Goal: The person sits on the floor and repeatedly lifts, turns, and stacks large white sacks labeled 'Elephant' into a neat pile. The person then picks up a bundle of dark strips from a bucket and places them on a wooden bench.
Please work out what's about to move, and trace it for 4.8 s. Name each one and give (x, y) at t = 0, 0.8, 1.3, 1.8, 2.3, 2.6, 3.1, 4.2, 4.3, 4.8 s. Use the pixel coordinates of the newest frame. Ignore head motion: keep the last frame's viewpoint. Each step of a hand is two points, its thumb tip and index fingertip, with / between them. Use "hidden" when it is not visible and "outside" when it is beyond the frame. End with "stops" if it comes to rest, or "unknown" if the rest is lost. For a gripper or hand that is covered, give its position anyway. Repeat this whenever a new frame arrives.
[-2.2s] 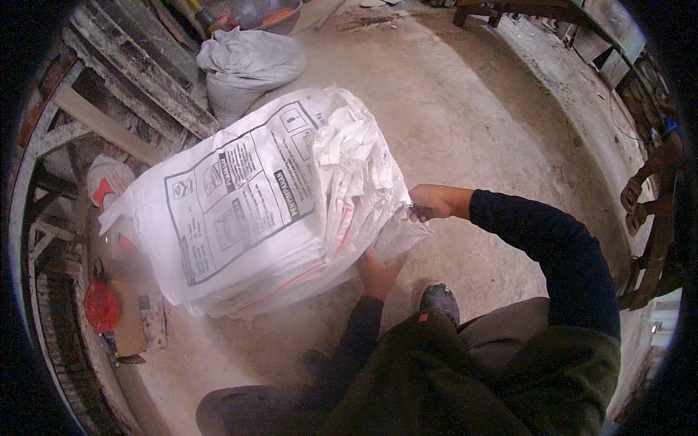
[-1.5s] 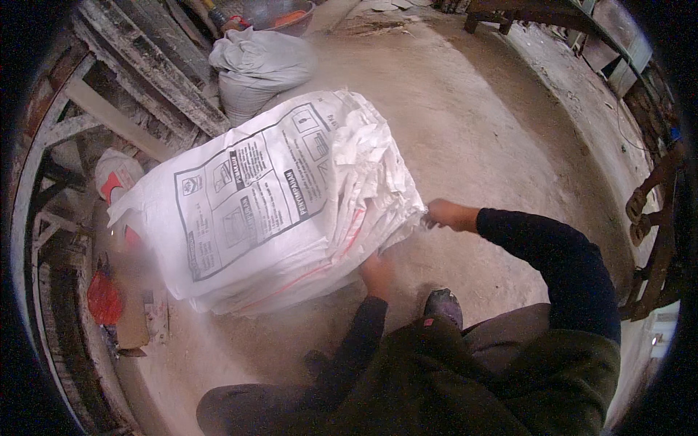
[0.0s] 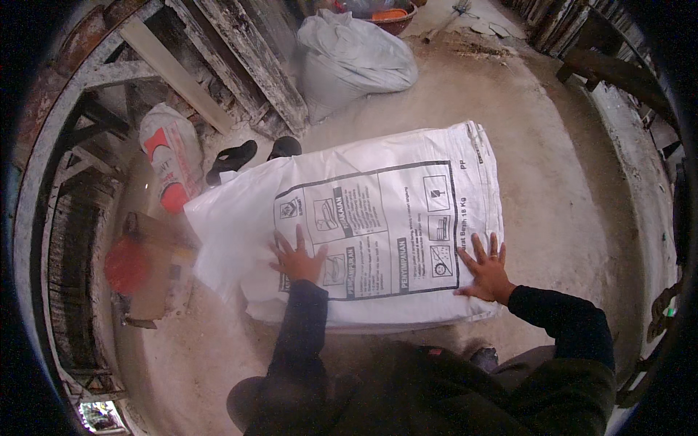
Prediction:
left hand: (325, 249)/(298, 226) (326, 249)/(300, 226) (293, 218)/(266, 176) (307, 230)/(283, 195) (317, 222)/(295, 209) (326, 389)/(323, 384) unknown

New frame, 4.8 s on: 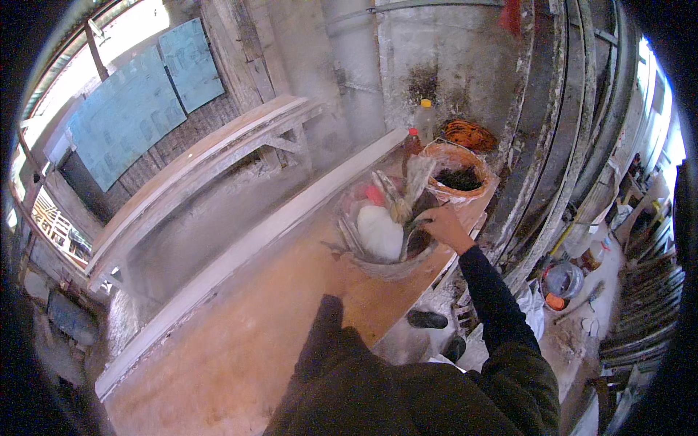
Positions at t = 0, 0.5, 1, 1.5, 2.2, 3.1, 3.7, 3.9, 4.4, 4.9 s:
plaster-stained bucket of tools: (384, 233) (369, 250) (369, 246) (379, 239) stops
flat plaster-coated board: (418, 180) (418, 180) (399, 207) (397, 189) (394, 166) (368, 177) (364, 178) (347, 175) (347, 177) (354, 178)
bundle of dark rubber strips: hidden (391, 257) (391, 257) hidden hidden hidden hidden (380, 194) (407, 180) (430, 174)
left hand: (357, 262)/(353, 255) (303, 258)/(299, 258) (322, 273)/(317, 259) (395, 235)/(383, 203) (375, 219)/(369, 204) (354, 220)/(341, 205) (352, 217)/(342, 208) (342, 214)/(337, 214) (343, 214)/(337, 211) (351, 215)/(344, 211)
right hand: (421, 226)/(417, 222) (420, 257)/(423, 238) (433, 223)/(428, 214) (402, 196)/(401, 193) (389, 236)/(384, 225) (385, 253)/(382, 247) (362, 228)/(361, 219) (382, 190)/(379, 189) (416, 167)/(413, 165) (439, 170)/(436, 161)

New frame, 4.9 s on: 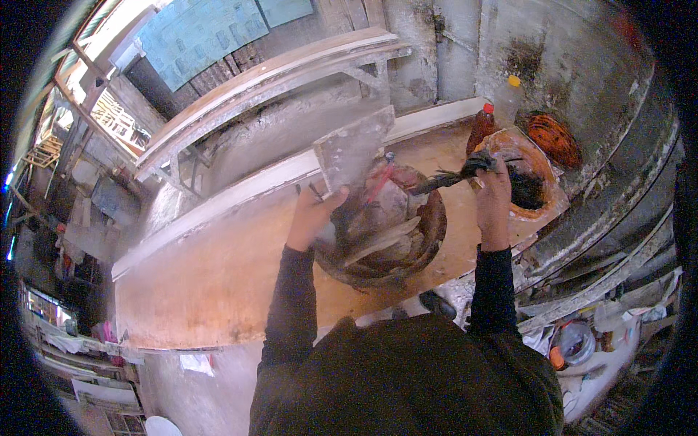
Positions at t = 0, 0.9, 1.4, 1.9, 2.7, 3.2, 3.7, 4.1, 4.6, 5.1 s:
flat plaster-coated board: (354, 149) (457, 214) stops
bundle of dark rubber strips: (471, 169) (500, 195) (430, 230) (274, 255) (282, 257) (254, 287) (259, 287) (295, 263) (350, 255) (335, 275)
knotted bundle of dark strips: hidden (366, 240) (366, 240) (366, 240) (370, 259) (373, 240) (435, 176) (388, 219) stops
left hand: (347, 189)/(347, 179) (438, 241)/(438, 207) (448, 262)/(444, 221) (279, 254)/(291, 245) (272, 261)/(286, 227) (229, 293)/(237, 251) (238, 288)/(253, 255) (301, 259)/(315, 240) (367, 284)/(369, 277) (311, 271)/(340, 257)
right hand: (484, 169)/(487, 155) (502, 195)/(508, 178) (428, 258)/(440, 218) (403, 261)/(398, 238) (407, 277)/(404, 260) (385, 250)/(380, 239) (444, 206)/(444, 186) (412, 270)/(396, 251) (368, 250)/(365, 221) (345, 267)/(354, 249)

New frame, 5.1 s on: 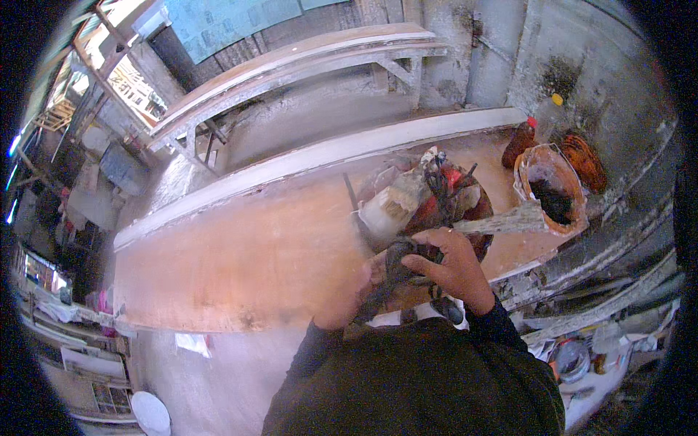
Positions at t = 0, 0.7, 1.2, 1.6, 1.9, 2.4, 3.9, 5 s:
bundle of dark rubber strips: (393, 270) (261, 306) (261, 324) (268, 327) (298, 306) (319, 275) (326, 245) (346, 234)
knotted bundle of dark strips: (440, 196) (440, 196) (440, 196) (440, 196) (440, 196) (440, 196) (453, 224) (469, 223)
left hand: (373, 265)/(396, 252) (251, 303)/(278, 301) (253, 313)/(280, 321) (255, 316)/(283, 318) (276, 314)/(284, 294) (309, 299)/(312, 291) (324, 262)/(334, 251) (348, 252)/(354, 235)
right hand: (407, 263)/(416, 244) (265, 286)/(282, 278) (270, 305)/(290, 308) (285, 308)/(300, 313) (295, 306)/(286, 305) (308, 295)/(299, 304) (456, 243)/(468, 225) (475, 255)/(473, 239)

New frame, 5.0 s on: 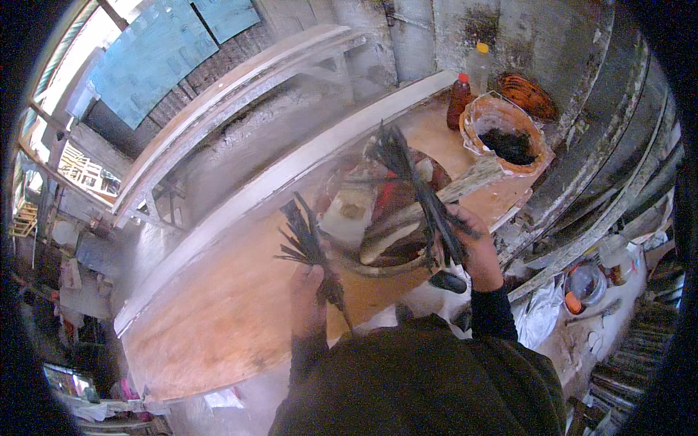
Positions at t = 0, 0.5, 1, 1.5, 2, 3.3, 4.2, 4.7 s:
bundle of dark rubber strips: (312, 251) (328, 285) (368, 388) outside outside hidden hidden outside
knotted bundle of dark strips: (425, 198) (346, 306) (366, 390) outside outside hidden hidden outside
left hand: (319, 267)/(321, 249) (346, 293)/(350, 283) (372, 406)/(380, 397) outside outside unknown
right hand: (443, 227)/(436, 212) (368, 340)/(362, 319) (389, 435)/(400, 428) outside outside outside unknown

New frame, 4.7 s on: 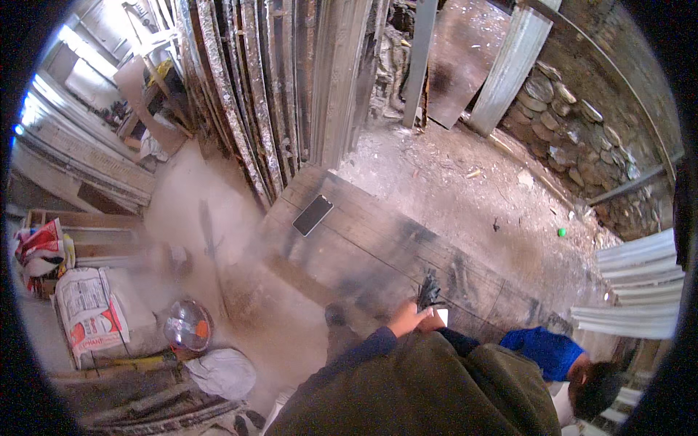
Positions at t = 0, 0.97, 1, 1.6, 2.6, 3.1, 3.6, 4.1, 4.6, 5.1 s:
bundle of dark rubber strips: (428, 296) (381, 297) (381, 298) (396, 322) (292, 390) (332, 398) (358, 352) (359, 287) (354, 278) (361, 278)
knotted bundle of dark strips: (430, 298) (387, 297) (387, 298) (404, 323) (292, 383) (329, 392) (357, 347) (360, 283) (356, 273) (362, 271)
left hand: (426, 309)/(409, 314) (393, 301)/(382, 302) (394, 303)/(382, 302) (400, 331)/(397, 316) (297, 392)/(300, 386) (342, 398)/(343, 392) (389, 363)/(383, 361) (401, 351)/(390, 353) (359, 308)/(352, 310) (360, 281)/(359, 278)
right hand: (413, 325)/(409, 318) (387, 298)/(385, 285) (386, 301)/(384, 288) (393, 323)/(395, 316) (300, 395)/(288, 387) (341, 401)/(330, 396) (370, 349)/(352, 350) (371, 282)/(353, 278) (363, 270)/(346, 270) (360, 270)/(353, 269)

